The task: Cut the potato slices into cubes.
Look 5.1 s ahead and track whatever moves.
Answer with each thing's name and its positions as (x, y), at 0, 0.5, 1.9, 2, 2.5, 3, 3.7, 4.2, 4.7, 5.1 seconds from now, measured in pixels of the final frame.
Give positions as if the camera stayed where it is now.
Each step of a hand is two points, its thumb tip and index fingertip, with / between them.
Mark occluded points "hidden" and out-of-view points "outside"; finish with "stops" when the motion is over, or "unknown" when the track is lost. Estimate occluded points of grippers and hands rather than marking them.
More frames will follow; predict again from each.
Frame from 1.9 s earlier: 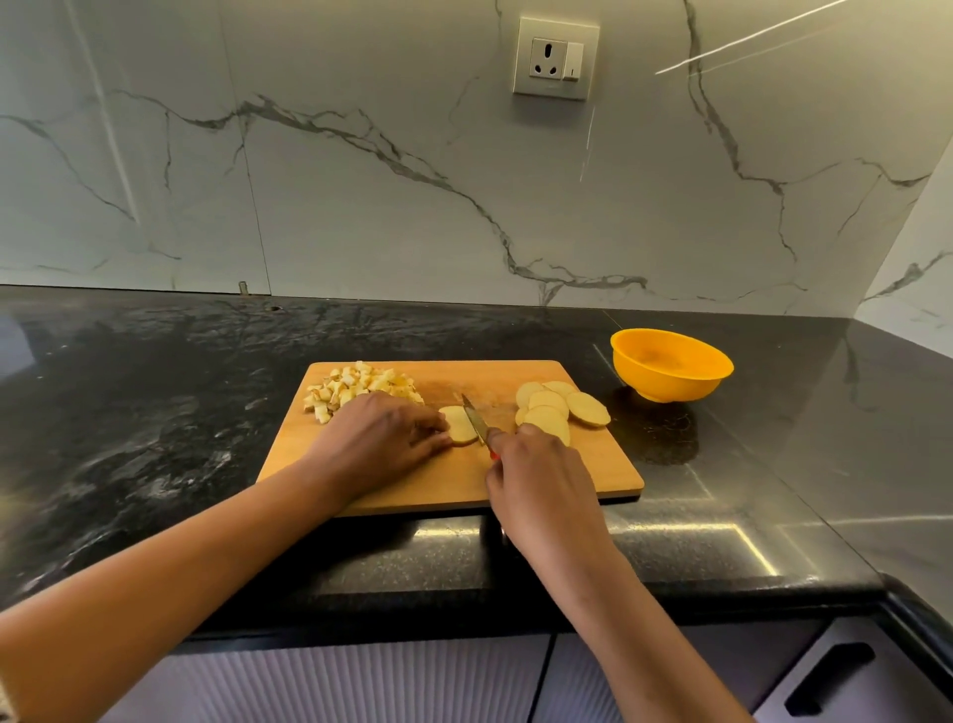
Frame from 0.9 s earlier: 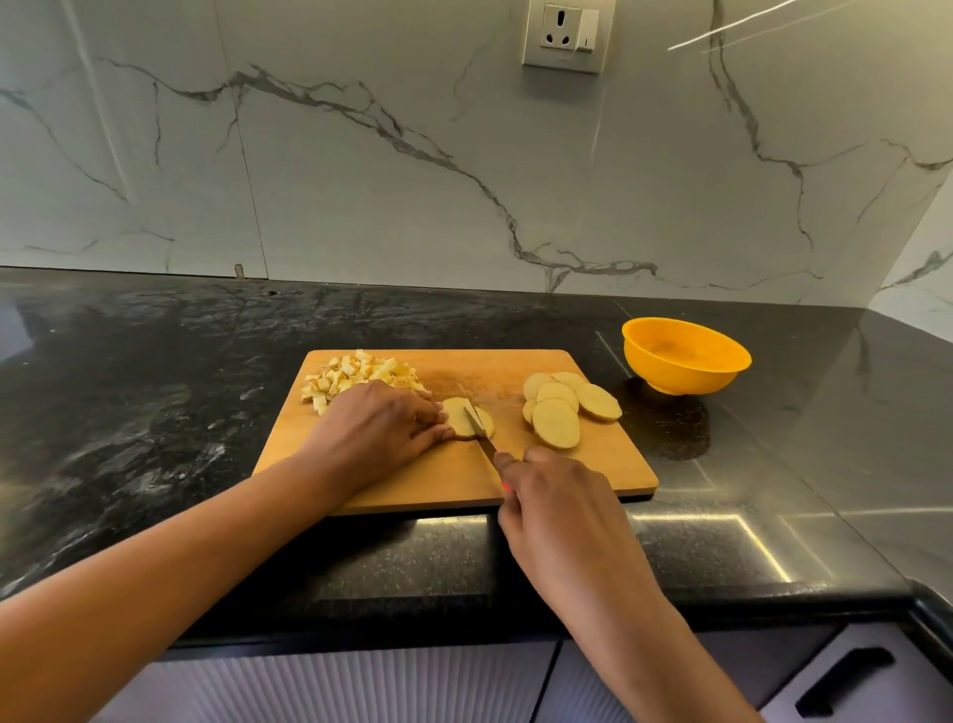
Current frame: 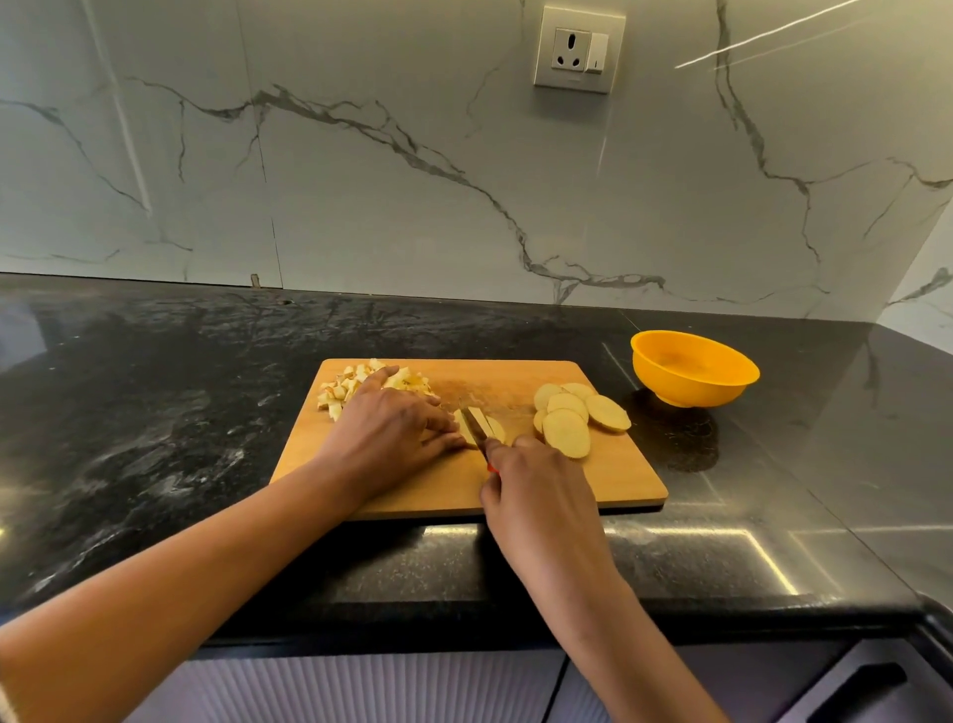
red-handled knife: (485, 455) (500, 492) (548, 463) (543, 469) (536, 465) (541, 457) (541, 457) (527, 463) (536, 463) (512, 470)
left hand: (469, 433)/(464, 414) (469, 432)/(466, 408) (481, 466)/(443, 386) (473, 481)/(439, 394) (484, 468)/(447, 400) (474, 449)/(447, 387) (474, 455)/(456, 386) (469, 447)/(464, 386) (458, 447)/(470, 390) (458, 444)/(482, 415)
right hand: (478, 448)/(469, 419) (493, 490)/(478, 449) (546, 456)/(531, 427) (535, 458)/(522, 427) (527, 456)/(517, 428) (532, 451)/(523, 413) (531, 450)/(521, 416) (520, 456)/(508, 423) (530, 456)/(519, 409) (508, 456)/(494, 421)

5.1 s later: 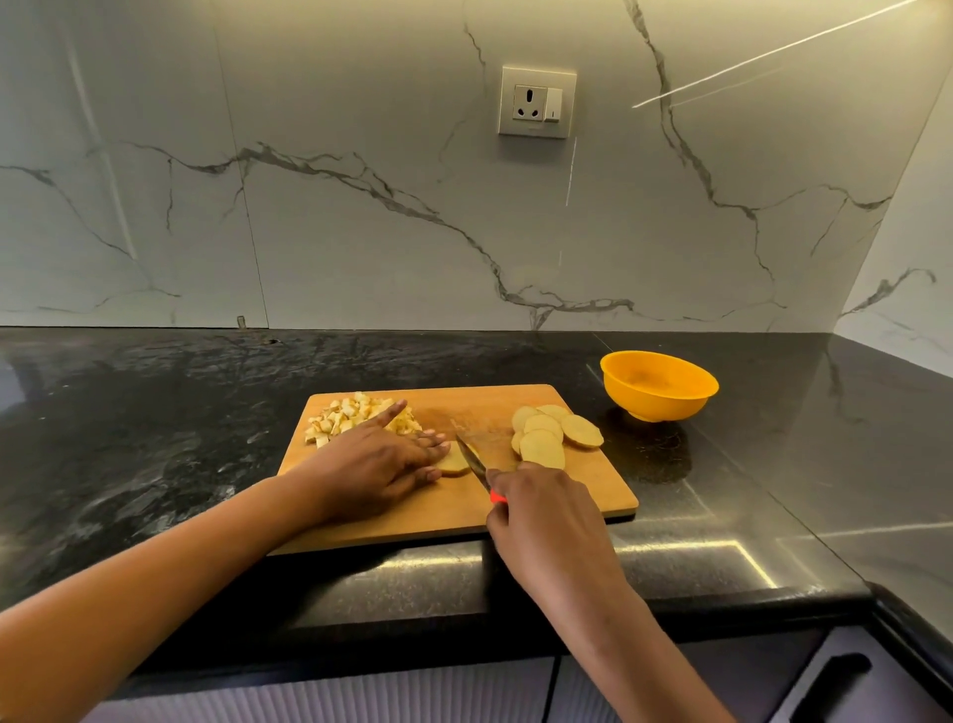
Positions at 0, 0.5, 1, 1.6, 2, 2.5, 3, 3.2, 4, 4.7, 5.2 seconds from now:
red-handled knife: (490, 489) (481, 480) (476, 485) (482, 493) (458, 477) (476, 497) (439, 472) (458, 504) (518, 463) (523, 454) (534, 450)
potato slice: (453, 459) (453, 459) (453, 459) (453, 459) (453, 459) (453, 459) (453, 459) (453, 459) (448, 451) (445, 444) (422, 430)
left hand: (438, 467)/(462, 439) (444, 468)/(461, 443) (442, 463)/(443, 451) (440, 460)/(437, 456) (432, 461)/(432, 454) (435, 463)/(433, 449) (424, 460)/(423, 451) (420, 458)/(420, 447) (494, 468)/(504, 442) (472, 450)/(464, 453) (491, 503)/(509, 465)
right hand: (485, 476)/(472, 444) (475, 494)/(462, 462) (468, 478)/(458, 439) (472, 490)/(462, 441) (451, 489)/(445, 467) (462, 492)/(450, 458) (436, 494)/(429, 480) (452, 497)/(441, 456) (519, 487)/(510, 453) (530, 455)/(525, 418) (542, 453)/(538, 419)

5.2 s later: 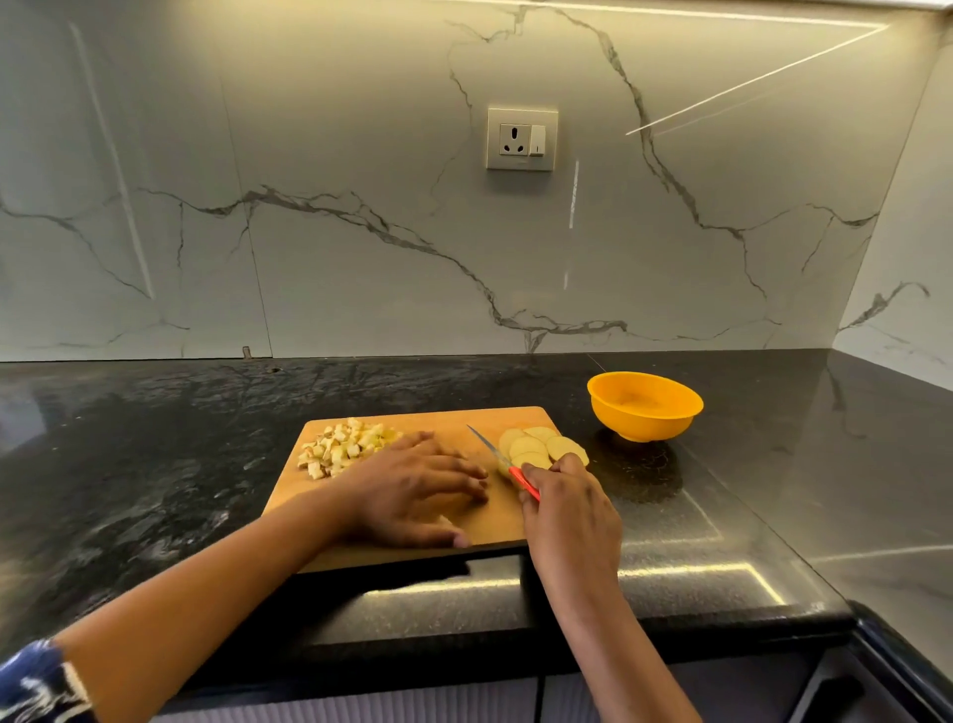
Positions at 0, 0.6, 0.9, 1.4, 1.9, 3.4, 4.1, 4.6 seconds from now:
red-handled knife: (514, 471) (505, 474) (503, 474) (503, 472) (503, 467) (557, 438) (488, 487) (477, 487)
potato slice: (408, 453) (387, 439) hidden hidden hidden hidden hidden hidden
potato slice: (567, 450) (567, 450) (567, 450) (567, 450) (567, 450) (449, 465) stops
left hand: (470, 524)/(492, 486) (397, 446)/(398, 438) (391, 415)/(395, 409) (404, 427)/(402, 427) (361, 392)/(366, 381) (454, 486)/(463, 440) (442, 502)/(452, 476) (439, 497)/(456, 478)
right hand: (521, 474)/(518, 441) (513, 478)/(509, 443) (509, 477)/(507, 439) (511, 476)/(509, 440) (511, 475)/(509, 437) (566, 443)/(564, 420) (486, 488)/(481, 443) (476, 492)/(464, 473)

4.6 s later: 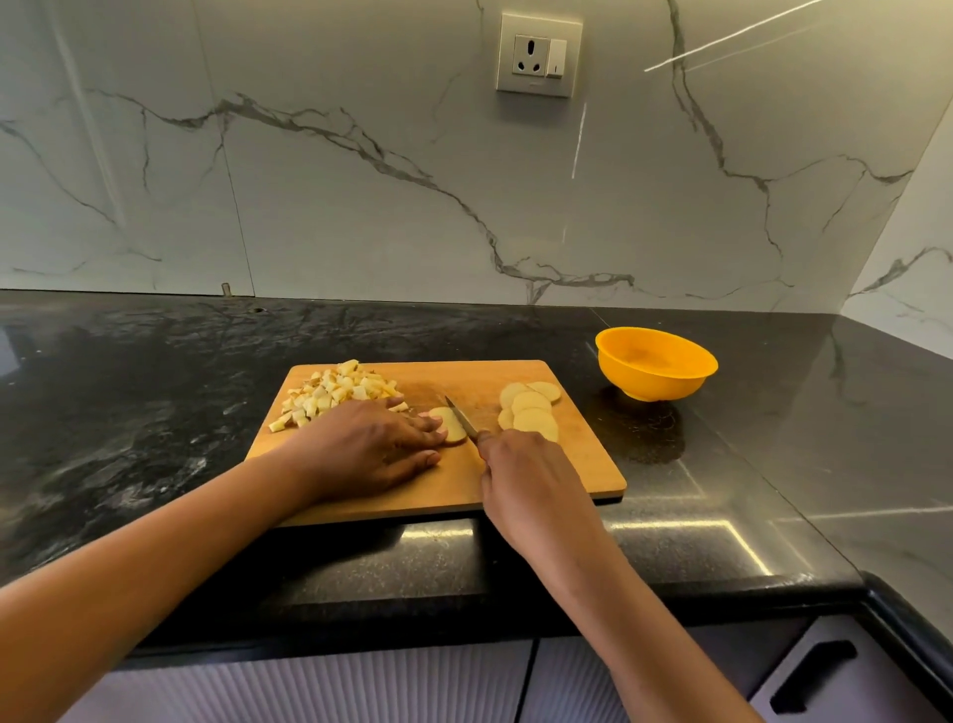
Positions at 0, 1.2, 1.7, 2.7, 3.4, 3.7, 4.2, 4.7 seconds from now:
red-handled knife: (479, 443) (465, 442) (472, 456) (470, 481) (444, 454) (461, 489) (541, 481) (537, 484)
left hand: (440, 453)/(456, 432) (444, 450)/(448, 425) (439, 453)/(447, 427) (427, 441)/(439, 424) (418, 447)/(440, 429) (424, 443)/(437, 430) (420, 438)/(469, 387) (436, 433)/(470, 412)
right hand: (479, 449)/(465, 428) (457, 445)/(454, 432) (466, 468)/(472, 407) (463, 480)/(465, 417) (443, 467)/(437, 429) (453, 492)/(451, 429) (543, 475)/(526, 461) (537, 478)/(522, 421)

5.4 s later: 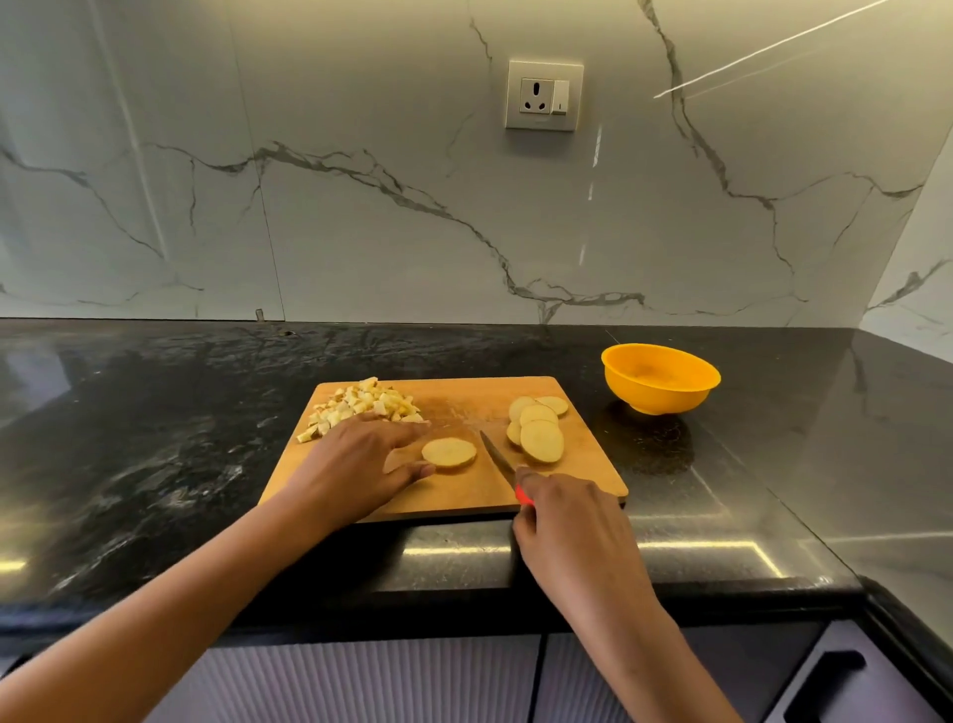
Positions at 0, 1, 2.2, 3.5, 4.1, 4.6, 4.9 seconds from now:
red-handled knife: (518, 486) (486, 483) (463, 461) (446, 461) (447, 475) (434, 462) (488, 456)
left hand: (446, 473)/(436, 413) (375, 511)/(441, 452) (371, 515)/(440, 454) (372, 523)/(440, 460) (373, 508)/(427, 451) (380, 508)/(429, 446) (390, 479)/(416, 455)
right hand: (512, 477)/(503, 436) (478, 476)/(481, 426) (461, 478)/(458, 421) (446, 477)/(437, 441) (436, 467)/(439, 412) (427, 468)/(423, 427) (479, 460)/(476, 408)

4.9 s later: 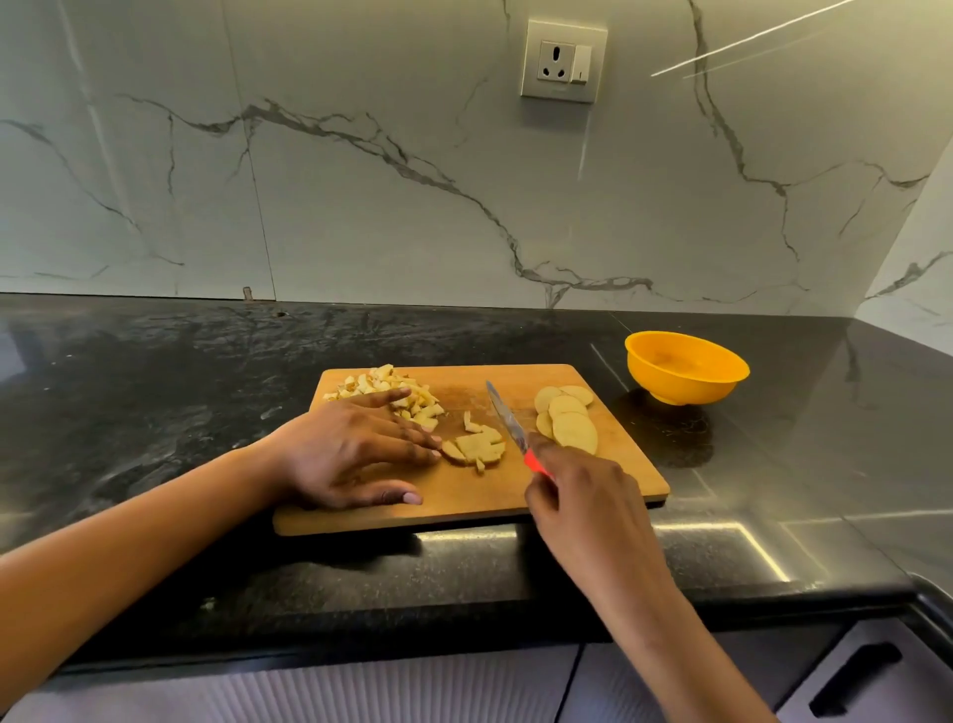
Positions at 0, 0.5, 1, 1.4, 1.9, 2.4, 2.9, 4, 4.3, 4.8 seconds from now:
red-handled knife: (529, 453) (555, 442) (556, 444) (556, 445) (558, 444) (556, 443) (555, 445) (649, 416) (649, 416) (637, 421)
potato slice: (475, 446) (481, 439) (472, 424) (394, 380) hidden hidden hidden hidden hidden hidden
potato slice: (576, 395) (576, 395) (576, 395) (576, 395) (576, 395) (576, 395) (576, 395) (571, 389) (584, 385) (525, 374)
left hand: (423, 479)/(445, 451) (515, 460)/(519, 423) (487, 436)/(490, 425) (429, 383)/(419, 385) (495, 441)/(504, 427) (425, 357)/(421, 341) (440, 412)/(438, 411) (588, 396)/(555, 381) (581, 393)/(580, 368) (516, 367)/(528, 354)
right hand: (520, 458)/(514, 401) (551, 450)/(552, 397) (551, 451)/(556, 393) (552, 451)/(554, 395) (555, 451)/(557, 394) (553, 452)/(554, 399) (554, 452)/(554, 399) (655, 417)/(661, 379) (652, 420)/(660, 380) (640, 426)/(646, 381)

